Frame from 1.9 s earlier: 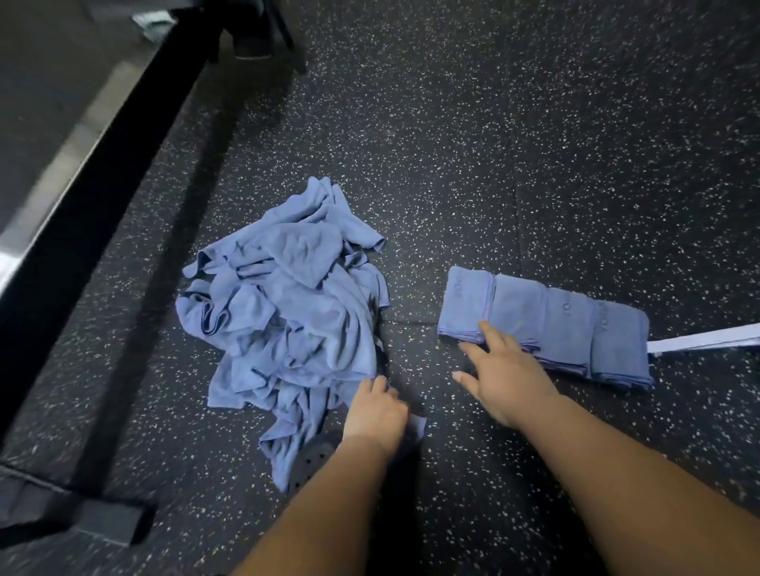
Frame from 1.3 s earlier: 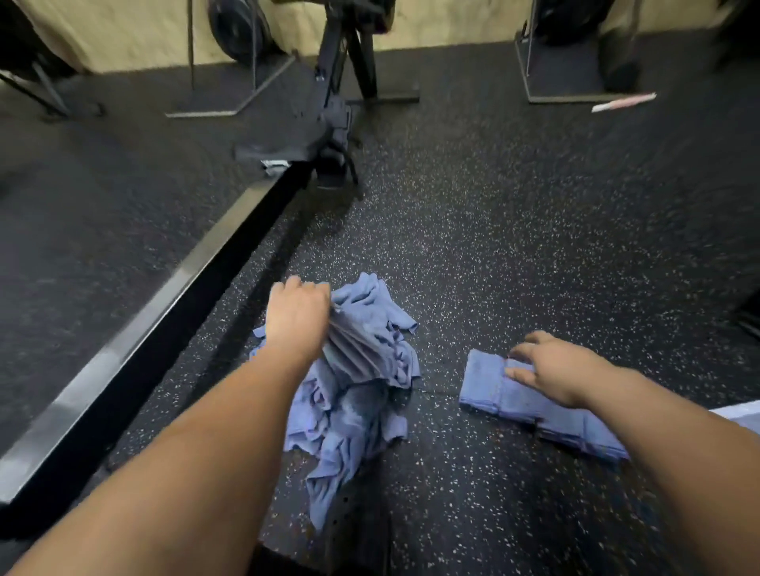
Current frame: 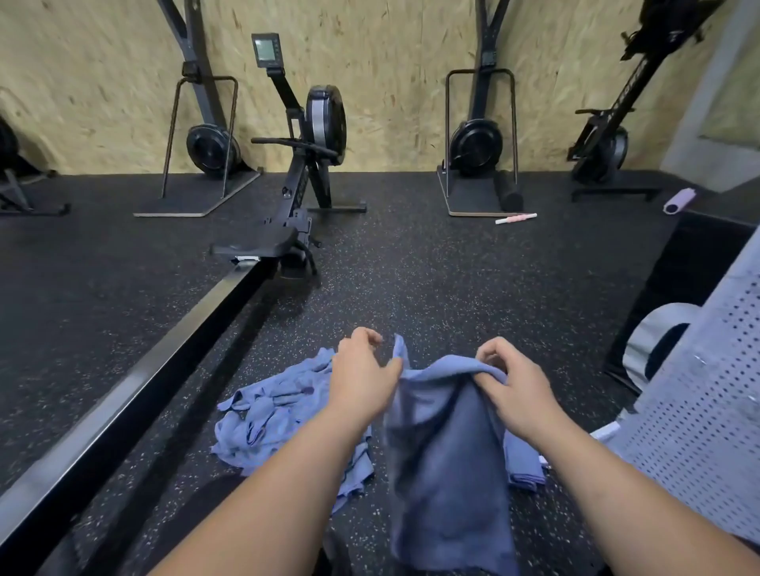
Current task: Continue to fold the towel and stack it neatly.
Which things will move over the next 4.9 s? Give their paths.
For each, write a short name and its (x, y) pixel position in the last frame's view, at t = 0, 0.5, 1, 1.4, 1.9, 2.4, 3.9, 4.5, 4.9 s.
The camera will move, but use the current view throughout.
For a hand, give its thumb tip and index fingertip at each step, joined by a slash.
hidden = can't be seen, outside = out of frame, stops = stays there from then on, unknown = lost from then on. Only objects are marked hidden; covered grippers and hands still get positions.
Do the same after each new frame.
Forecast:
blue microfiber towel: (449, 457) (474, 441) (488, 430) (484, 425) (492, 398) (487, 427) (479, 360) (478, 430) (487, 404)
left hand: (396, 358)/(381, 345) (478, 379)/(475, 381) (486, 381)/(484, 362) (474, 362)/(468, 365) (462, 365)/(463, 346) (471, 359)/(471, 364) (423, 331)/(421, 326) (469, 366)/(477, 349) (492, 373)/(496, 360)
right hand: (478, 376)/(478, 370) (489, 398)/(490, 366) (503, 393)/(504, 387) (509, 397)/(513, 401) (518, 377)/(523, 382) (509, 384)/(512, 387) (545, 352)/(543, 357) (499, 382)/(494, 367) (497, 378)/(501, 371)

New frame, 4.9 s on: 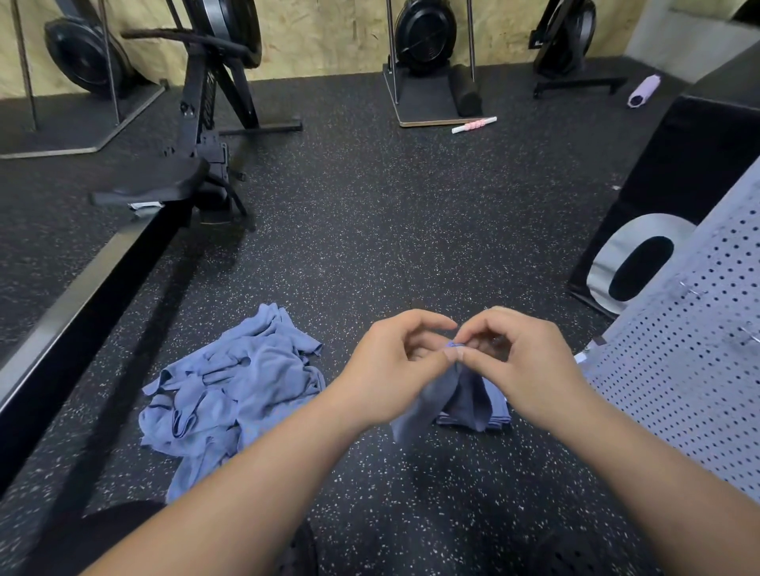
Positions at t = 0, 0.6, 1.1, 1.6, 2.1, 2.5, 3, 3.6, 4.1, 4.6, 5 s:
blue microfiber towel: (442, 394) (432, 430) (424, 335) (405, 363) (446, 318) (431, 344) (447, 327) (434, 382) (429, 392) (446, 375) (437, 363)
left hand: (448, 351)/(452, 331) (435, 347)/(449, 329) (327, 270)/(333, 253) (290, 280)/(313, 270) (333, 281)/(332, 264) (316, 272)/(322, 267) (338, 288)/(336, 287) (427, 329)/(423, 328) (431, 329)/(430, 327) (414, 343)/(423, 324) (397, 310)/(397, 309)
right hand: (454, 356)/(458, 349) (454, 378)/(444, 349) (504, 336)/(503, 318) (506, 366)/(510, 352) (568, 271)/(571, 254) (560, 289)/(552, 283) (555, 293)/(548, 288) (443, 331)/(443, 322) (442, 328)/(443, 321) (467, 326)/(466, 315) (494, 327)/(490, 314)

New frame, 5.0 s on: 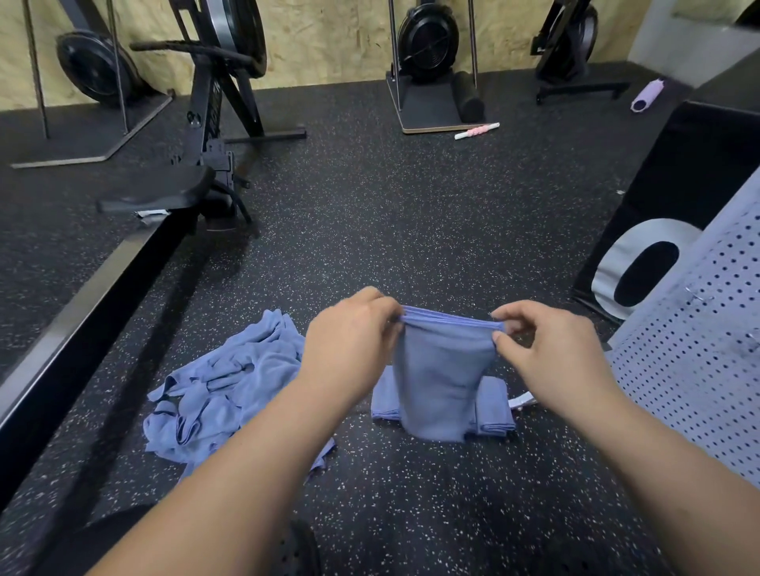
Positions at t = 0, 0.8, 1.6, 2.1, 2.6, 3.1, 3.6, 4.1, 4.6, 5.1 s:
blue microfiber towel: (439, 371) (446, 404) (433, 329) (464, 375) (441, 395) (430, 391) (439, 398) (441, 320) (466, 315) (453, 359)
left hand: (399, 318)/(399, 317) (436, 324)/(436, 318) (311, 290)/(322, 286) (455, 333)/(449, 285) (442, 327)/(427, 354) (427, 323)/(429, 329) (451, 352)/(455, 354) (343, 252)/(341, 285) (357, 274)/(345, 305) (357, 307)/(345, 308)
right hand: (497, 334)/(492, 321) (452, 376)/(454, 324) (514, 299)/(527, 307) (472, 338)/(484, 336) (472, 336)/(471, 328) (472, 337)/(473, 324) (473, 359)/(458, 330) (534, 303)/(538, 285) (579, 268)/(578, 275) (533, 308)/(556, 287)

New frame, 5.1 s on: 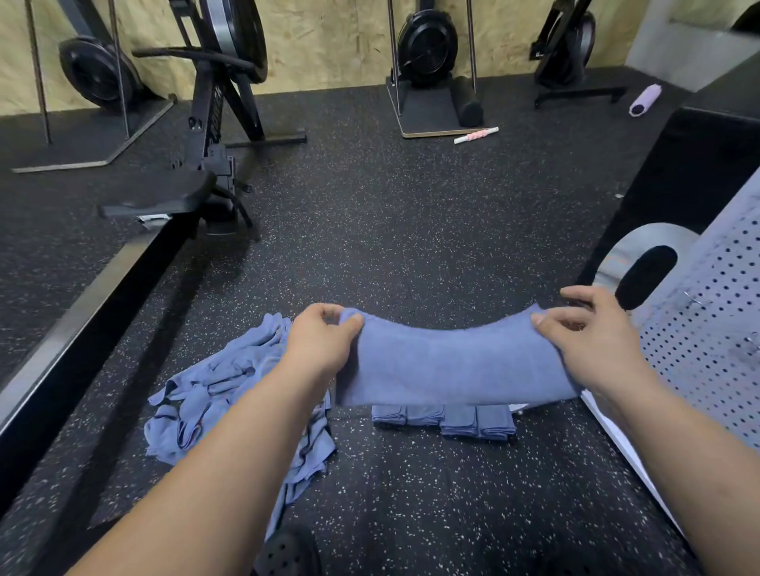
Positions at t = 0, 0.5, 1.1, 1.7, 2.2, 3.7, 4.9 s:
blue microfiber towel: (454, 363) (453, 340) (458, 321) (440, 311) (459, 343) (426, 412) (362, 386)
left hand: (358, 312)/(346, 312) (357, 312)/(343, 280) (363, 306)/(357, 309) (330, 272)/(331, 278) (384, 316)/(374, 328) (422, 403)/(396, 390) (342, 407)/(355, 385)
right hand: (532, 313)/(555, 292) (536, 318)/(533, 297) (553, 313)/(548, 295) (533, 322)/(530, 309) (540, 316)/(543, 313) (435, 415)/(451, 381) (370, 412)/(366, 387)

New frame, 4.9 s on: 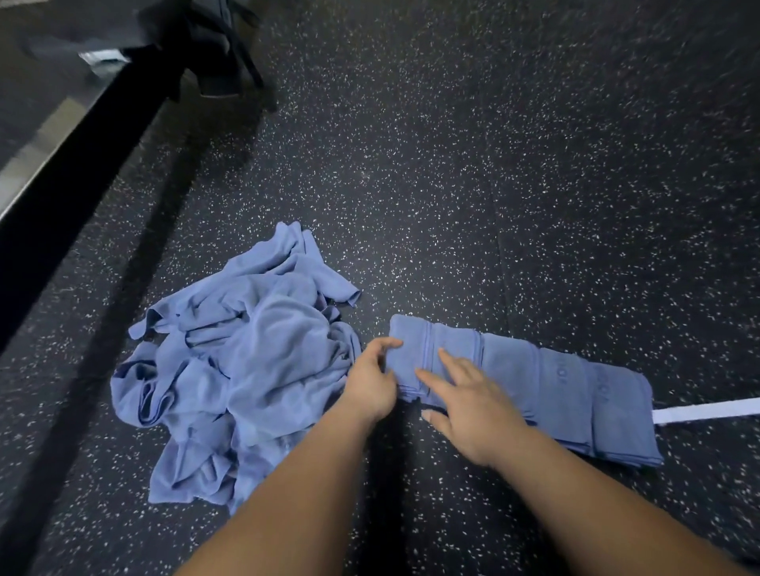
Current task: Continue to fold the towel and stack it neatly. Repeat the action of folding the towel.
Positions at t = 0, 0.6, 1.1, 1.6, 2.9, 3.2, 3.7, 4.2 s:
blue microfiber towel: (411, 354) (413, 380) stops
blue microfiber towel with logo: (285, 362) (285, 362) (271, 381) (113, 524) hidden hidden hidden hidden
left hand: (379, 382)/(400, 351) (370, 378)/(377, 345) (232, 391)/(240, 383) (33, 340)/(28, 355) unknown
right hand: (423, 406)/(419, 361) (423, 412)/(415, 365) (402, 404)/(400, 351) (353, 401)/(357, 303) unknown

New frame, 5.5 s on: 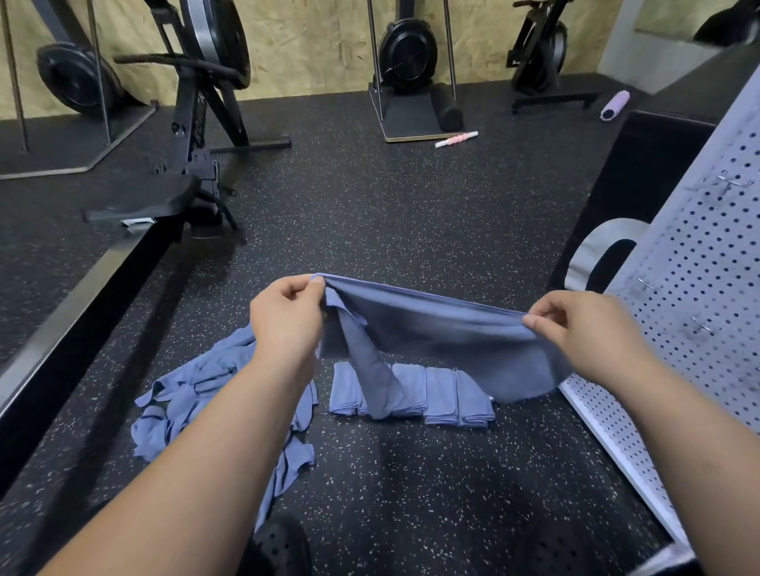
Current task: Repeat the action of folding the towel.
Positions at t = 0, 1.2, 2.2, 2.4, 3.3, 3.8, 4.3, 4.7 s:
blue microfiber towel with logo: (439, 335) (434, 415) (436, 410) (422, 390) (427, 340) (436, 330) (463, 350) (447, 342)
left hand: (317, 279)/(323, 281) (424, 331)/(423, 322) (433, 337)/(432, 339) (385, 296)/(387, 299) (304, 273)/(308, 274) (309, 293)/(311, 298) (314, 282)/(316, 285) (345, 303)/(340, 303)
right hand: (524, 319)/(534, 326) (444, 346)/(440, 341) (447, 349)/(446, 343) (464, 353)/(466, 344) (557, 295)/(558, 289) (561, 281)/(559, 281) (576, 256)/(571, 269) (547, 287)/(546, 300)

